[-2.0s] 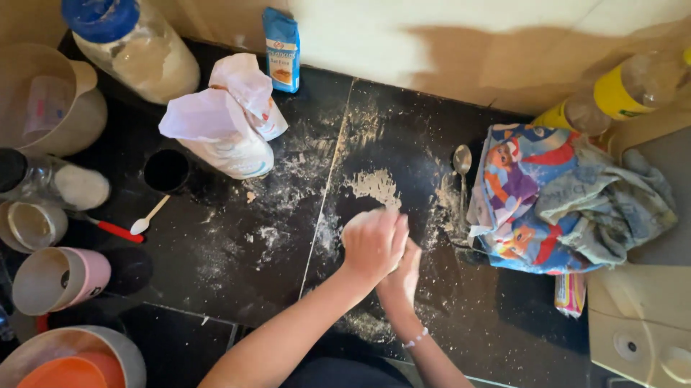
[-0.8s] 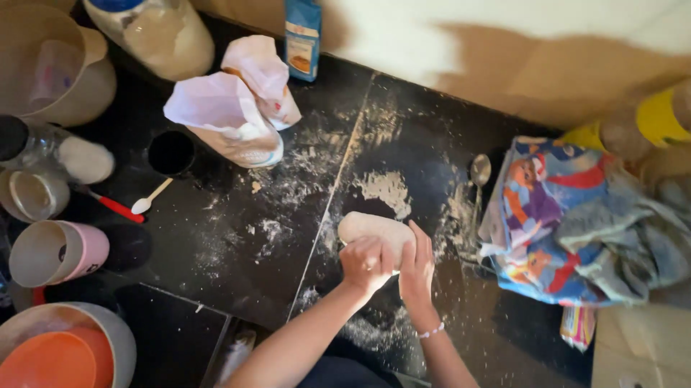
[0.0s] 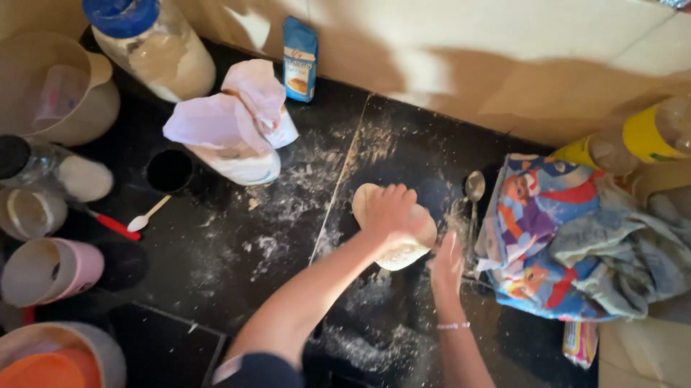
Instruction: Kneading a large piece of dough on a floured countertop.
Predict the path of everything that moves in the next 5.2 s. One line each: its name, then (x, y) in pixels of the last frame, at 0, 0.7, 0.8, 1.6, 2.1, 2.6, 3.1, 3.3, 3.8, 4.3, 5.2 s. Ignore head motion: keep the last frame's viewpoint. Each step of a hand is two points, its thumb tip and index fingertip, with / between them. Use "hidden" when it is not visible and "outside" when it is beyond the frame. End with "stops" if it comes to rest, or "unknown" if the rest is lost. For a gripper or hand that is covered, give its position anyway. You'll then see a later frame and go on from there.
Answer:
large piece of pale dough: (395, 227) (379, 260) (376, 245) (373, 267) (383, 230) (375, 299) (376, 255) (389, 231) (373, 254) (365, 292) (378, 256)
left hand: (425, 223)/(409, 208) (367, 234)/(388, 242) (367, 235)/(376, 253) (395, 243)/(389, 229) (395, 192)/(396, 184) (384, 270)/(375, 276) (391, 231)/(391, 214) (399, 194)/(400, 179) (395, 233)/(393, 232) (377, 298)/(371, 270) (402, 226)/(395, 230)
right hand: (451, 231)/(447, 234) (390, 226)/(383, 221) (364, 230)/(366, 224) (395, 232)/(384, 235) (404, 192)/(407, 182) (405, 268)/(392, 276) (412, 235)/(409, 224) (424, 196)/(422, 188) (395, 230)/(394, 228) (383, 304)/(385, 284) (402, 230)/(402, 230)

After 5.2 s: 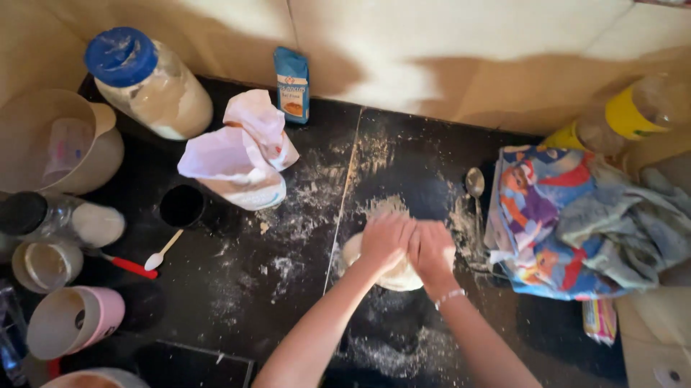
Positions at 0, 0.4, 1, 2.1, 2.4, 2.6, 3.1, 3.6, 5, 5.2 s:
large piece of pale dough: (393, 261) (392, 328) (398, 248) (387, 266) (393, 234) (394, 222) (385, 301) (388, 270) (394, 260) (401, 244)
left hand: (413, 228)/(406, 232) (399, 330)/(391, 335) (421, 206)/(417, 205) (396, 264)/(388, 279) (406, 207)/(402, 213) (411, 176)/(406, 178) (399, 288)/(390, 281) (397, 226)/(396, 216) (408, 335)/(396, 278) (414, 337)/(399, 275)
right hand: (412, 232)/(412, 232) (410, 341)/(407, 360) (431, 219)/(425, 213) (411, 270)/(408, 286) (424, 207)/(417, 218) (431, 181)/(427, 193) (403, 295)/(406, 298) (420, 230)/(415, 224) (413, 213)/(411, 216) (418, 174)/(422, 185)

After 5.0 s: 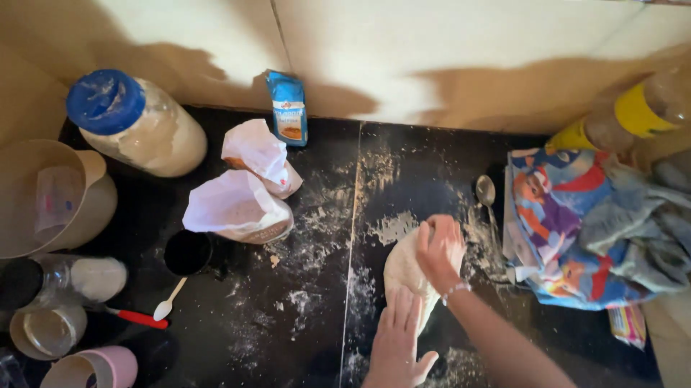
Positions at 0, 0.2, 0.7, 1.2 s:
large piece of pale dough: (413, 277) (417, 259) (411, 278) (410, 256)
left hand: (437, 354)/(419, 296) (442, 354)/(422, 293) (443, 360)/(421, 304) (452, 349)/(419, 295)
right hand: (427, 226)/(425, 229) (426, 185)/(431, 195) (409, 257)/(422, 285) (398, 180)/(406, 189)

